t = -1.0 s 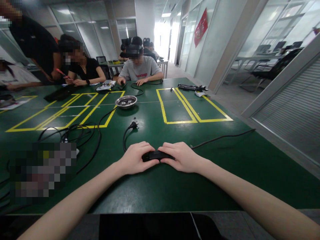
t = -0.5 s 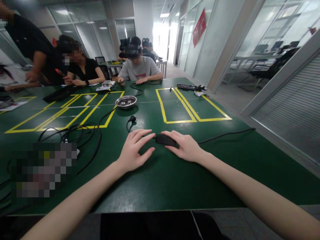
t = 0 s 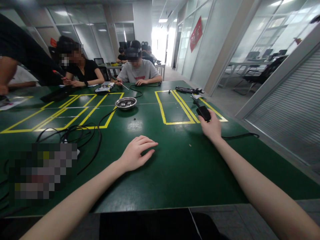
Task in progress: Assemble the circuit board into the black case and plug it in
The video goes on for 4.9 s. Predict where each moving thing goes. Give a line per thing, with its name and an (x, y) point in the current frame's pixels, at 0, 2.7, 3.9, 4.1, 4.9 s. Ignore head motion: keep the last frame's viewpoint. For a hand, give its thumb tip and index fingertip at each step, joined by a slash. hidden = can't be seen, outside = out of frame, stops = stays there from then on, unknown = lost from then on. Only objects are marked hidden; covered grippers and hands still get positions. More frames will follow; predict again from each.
green circuit board with attached power cord: hidden hidden hidden (205, 119) (168, 161)
black case bottom half: (203, 115) hidden hidden (204, 121) (167, 169)
black case lid: (204, 112) hidden hidden hidden (167, 153)
left hand: (153, 150)/(159, 147) (156, 157)/(161, 151) (154, 157)/(158, 155) (154, 157)/(158, 155) (159, 162)/(158, 159)

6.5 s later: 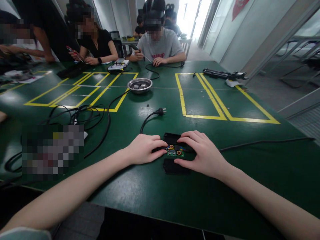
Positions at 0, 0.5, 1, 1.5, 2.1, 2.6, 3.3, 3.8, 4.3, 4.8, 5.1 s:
green circuit board with attached power cord: (175, 151) (176, 150) (177, 159) (176, 160) (174, 157) (172, 152) stops
black case bottom half: (177, 166) (177, 164) (177, 164) (177, 164) (174, 160) (172, 155) stops
left hand: (166, 151)/(166, 148) (165, 151)/(165, 147) (162, 157)/(162, 158) (162, 159)/(165, 159) (161, 156)/(160, 159) (162, 147)/(160, 151) (161, 147)/(161, 150) (161, 147)/(162, 150) (162, 148)/(160, 151) (164, 144)/(169, 139) (166, 159)/(169, 138)
right hand: (176, 158)/(177, 145) (187, 152)/(188, 153) (194, 160)/(192, 162) (192, 162)/(197, 166) (188, 155)/(191, 162) (183, 150)/(189, 156) (184, 149)/(188, 153) (184, 147)/(186, 152) (181, 149)/(187, 154) (182, 143)/(180, 137) (183, 146)/(183, 139)

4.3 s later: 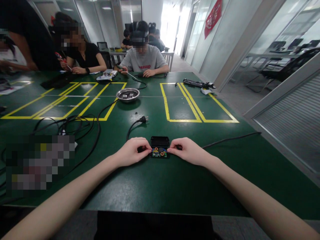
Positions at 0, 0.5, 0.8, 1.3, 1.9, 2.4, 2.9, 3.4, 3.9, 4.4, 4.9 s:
black case bottom half: (159, 155) (159, 157) (159, 157) (161, 158) (160, 158) (160, 157) (160, 157) (161, 155) (160, 155) (159, 153) (167, 140)
black case lid: (160, 141) (159, 141) (161, 144) (161, 152) (161, 154) (160, 152) (160, 153) (161, 152) (160, 151) (159, 150) (168, 137)
left hand: (150, 151)/(149, 155) (152, 148)/(156, 143) (154, 161)/(156, 142) (154, 161)/(154, 152) (153, 160)/(157, 154) (154, 159)/(157, 151) (155, 157)/(156, 153) (160, 160)/(159, 151) (159, 151)/(155, 157) (159, 158)/(156, 149) (155, 149)/(156, 132)
right hand: (167, 151)/(173, 155) (168, 145)/(166, 140) (168, 148)/(167, 141) (170, 157)/(163, 150) (167, 162)/(163, 153) (168, 159)/(161, 150) (166, 157)/(160, 151) (162, 158)/(160, 151) (167, 154)/(158, 148) (162, 156)/(159, 149) (169, 143)/(164, 131)

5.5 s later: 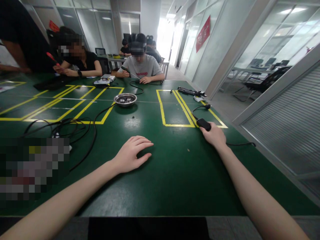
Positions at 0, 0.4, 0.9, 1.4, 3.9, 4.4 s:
black case bottom half: (203, 127) (205, 126) (211, 126) (210, 129) hidden (203, 130)
black case lid: (203, 123) (205, 123) (212, 123) (215, 123) hidden (205, 125)
left hand: (150, 153)/(155, 147) (150, 155)/(155, 148) (151, 157)/(155, 150) (151, 159)/(156, 154) (151, 160)/(154, 158) (151, 160)/(154, 158)
right hand: (200, 126)/(206, 123) (202, 127)/(205, 123) (206, 126)/(211, 122) (220, 124)/(219, 126) unknown

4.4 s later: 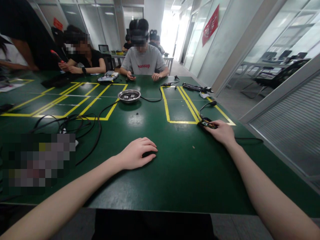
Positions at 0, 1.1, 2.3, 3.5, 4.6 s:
green circuit board with attached power cord: (210, 125) (161, 153) (160, 148) stops
black case bottom half: (209, 127) (165, 168) (164, 164) (161, 162) (161, 159)
black case lid: (211, 122) (160, 141) (159, 136) stops
left hand: (155, 156)/(158, 154) (153, 153)/(155, 147) (152, 149)/(154, 144) stops
right hand: (203, 126)/(206, 126) (164, 163)/(160, 150) (164, 158)/(162, 144) (161, 159)/(158, 137) (161, 156)/(158, 140)

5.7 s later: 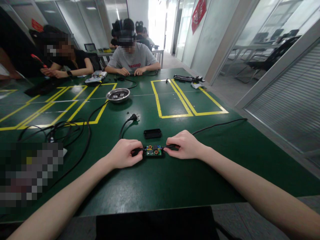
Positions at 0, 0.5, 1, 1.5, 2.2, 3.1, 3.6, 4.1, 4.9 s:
black case bottom half: (154, 155) (154, 155) (156, 152) (155, 151) stops
black case lid: (153, 133) (153, 133) (153, 133) (153, 133) (153, 133) (155, 136) (155, 136) (155, 137) (155, 139)
left hand: (141, 152)/(140, 155) (140, 155)/(140, 156) (144, 151)/(145, 152) (145, 150)/(146, 153) (144, 147)/(146, 151) (147, 153)/(147, 139) (147, 152)/(151, 132) (147, 152)/(151, 134) (148, 152)/(152, 139)
right hand: (165, 149)/(170, 150) (163, 153)/(170, 155) (165, 144)/(168, 149) (164, 143)/(168, 148) (164, 141)/(168, 145) (163, 139)/(156, 131) (162, 139)/(155, 133) (162, 140)/(156, 134) (161, 142)/(158, 140)

